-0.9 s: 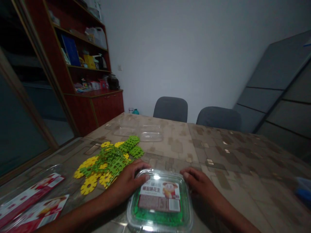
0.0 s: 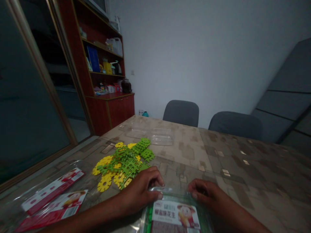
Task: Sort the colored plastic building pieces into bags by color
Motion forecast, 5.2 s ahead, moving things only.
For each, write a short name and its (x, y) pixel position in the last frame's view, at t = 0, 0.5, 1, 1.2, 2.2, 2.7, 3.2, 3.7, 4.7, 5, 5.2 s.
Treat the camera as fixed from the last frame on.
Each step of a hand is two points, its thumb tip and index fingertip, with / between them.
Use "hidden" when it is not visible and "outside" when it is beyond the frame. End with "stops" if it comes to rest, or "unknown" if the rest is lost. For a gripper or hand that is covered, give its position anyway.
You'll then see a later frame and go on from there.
clear plastic tub for green pieces: (173, 217) (173, 220) (174, 220) (174, 220) (172, 216) (169, 216) (171, 216) (176, 221) (162, 206) (159, 203) (141, 191)
clear lid with brown peanut label: (174, 216) (174, 218) (175, 218) (175, 218) (174, 217) (171, 218) (172, 215) (180, 218) (48, 187) stops
bunch of bright green building pieces: (170, 221) (171, 224) (171, 225) (171, 224) hidden hidden hidden (171, 225) (161, 209) (158, 206) (141, 192)
left hand: (161, 196)/(161, 191) (158, 196)/(158, 191) (158, 199)/(157, 194) (157, 199)/(157, 193) (160, 198)/(159, 194) (160, 205)/(155, 198) (164, 194)/(147, 191) (171, 181)/(156, 197) (25, 183)/(30, 181) (74, 177)/(85, 170) (105, 176)/(121, 163)
right hand: (190, 195)/(192, 198) (190, 194)/(191, 197) (184, 199)/(188, 198) (180, 198)/(182, 198) (184, 196)/(189, 202) (183, 204)/(185, 204) (179, 198)/(186, 201) (190, 197)/(186, 197) unknown

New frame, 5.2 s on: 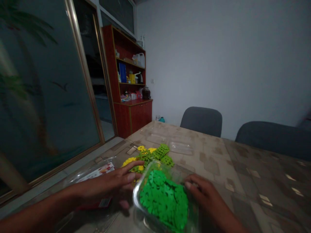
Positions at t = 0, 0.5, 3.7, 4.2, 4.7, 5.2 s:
clear plastic tub for green pieces: (164, 197) (124, 134) (154, 131) stops
bunch of bright green building pieces: (164, 199) (127, 137) (144, 152) stops
clear plastic tub for red pieces: hidden hidden hidden hidden outside (158, 224)
clear lid with red snack label: hidden hidden hidden outside (184, 224) (159, 218)
left hand: (136, 175)/(146, 165) (116, 130)/(119, 122) unknown
right hand: (185, 182)/(186, 194) (155, 147)/(153, 142) unknown

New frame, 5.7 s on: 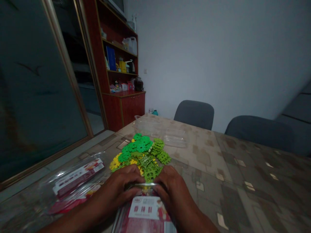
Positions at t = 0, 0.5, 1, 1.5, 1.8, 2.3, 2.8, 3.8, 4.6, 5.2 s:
clear plastic tub for red pieces: (146, 214) (147, 213) (144, 213) (144, 213) (148, 211) (146, 213) (152, 217) (151, 217) (157, 215) (153, 216)
clear lid with red snack label: (147, 212) (148, 210) (146, 210) (145, 210) (150, 209) (147, 211) (153, 216) (152, 217) (160, 212) (155, 212)
left hand: (142, 188)/(145, 191) (139, 186)/(139, 186) (138, 186)/(137, 187) (140, 186)/(137, 187) (139, 185)/(138, 186) (137, 189)/(135, 187) (137, 194)/(134, 190) (137, 194)/(134, 188) (148, 198)/(141, 185) (150, 196)/(142, 186)
right hand: (156, 188)/(153, 189) (160, 188)/(156, 188) (151, 187)/(150, 186) (151, 188)/(149, 185) (145, 186)/(143, 191) (144, 189)/(141, 187) (154, 195)/(153, 190) (147, 197)/(153, 188) (142, 185)/(149, 182) (142, 182)/(149, 185)

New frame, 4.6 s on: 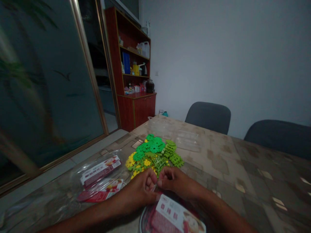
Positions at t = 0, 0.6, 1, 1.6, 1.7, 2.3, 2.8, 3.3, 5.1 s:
clear plastic tub for red pieces: (173, 218) (169, 219) (175, 217) (193, 231) outside outside (182, 212) (184, 205) (184, 199)
clear lid with red snack label: (175, 216) (171, 215) (176, 217) outside outside outside (181, 204) (183, 198) (124, 149)
bunch of red building pieces: hidden hidden hidden hidden hidden hidden (180, 215) (182, 209) (183, 202)
left hand: (163, 199)/(155, 185) (166, 198)/(156, 186) (164, 195)/(159, 189) (175, 214)/(174, 202) (182, 217)/(181, 206) (168, 209)/(171, 206) (167, 176)/(163, 176) (170, 170)/(167, 170) (119, 145)/(117, 140)
right hand: (157, 185)/(163, 183) (157, 182)/(164, 186) (176, 197)/(178, 197) (199, 225)/(199, 212) (206, 228)/(203, 215) (191, 219)/(191, 207) (177, 180)/(183, 180) (177, 172)/(185, 175) (203, 188)/(196, 195)

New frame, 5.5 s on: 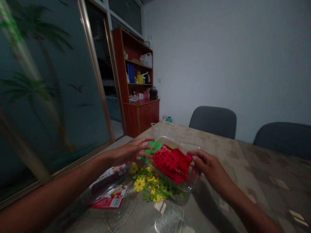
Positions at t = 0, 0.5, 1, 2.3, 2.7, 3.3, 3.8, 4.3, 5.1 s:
clear plastic tub for red pieces: (173, 163) (145, 135) (162, 139) (190, 160) (190, 165) (194, 140) (198, 148) (200, 154) (193, 143)
bunch of red building pieces: (172, 162) (146, 137) (159, 149) (164, 160) stops
left hand: (150, 143)/(157, 141) (142, 132)/(141, 123) (149, 142)/(153, 128) (180, 159)/(183, 138) (183, 161)/(183, 143) (184, 133)/(182, 126) (191, 151)/(189, 136) (189, 148)/(190, 137) (180, 140)/(182, 131)
right hand: (191, 156)/(186, 157) (181, 151)/(177, 151) (180, 159)/(176, 154) (200, 147)/(196, 146) (197, 152)/(201, 158) (208, 144)/(208, 139) (210, 145)/(209, 145) (207, 146)/(204, 140) (211, 139)/(211, 139)

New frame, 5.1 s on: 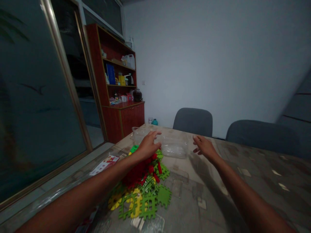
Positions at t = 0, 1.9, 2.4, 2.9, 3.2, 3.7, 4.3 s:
left hand: (160, 144)/(163, 134) outside/(220, 217) outside outside (166, 215)/(169, 201) (168, 215)/(168, 205) (173, 209)/(171, 200)
right hand: (190, 139)/(190, 140) outside unknown

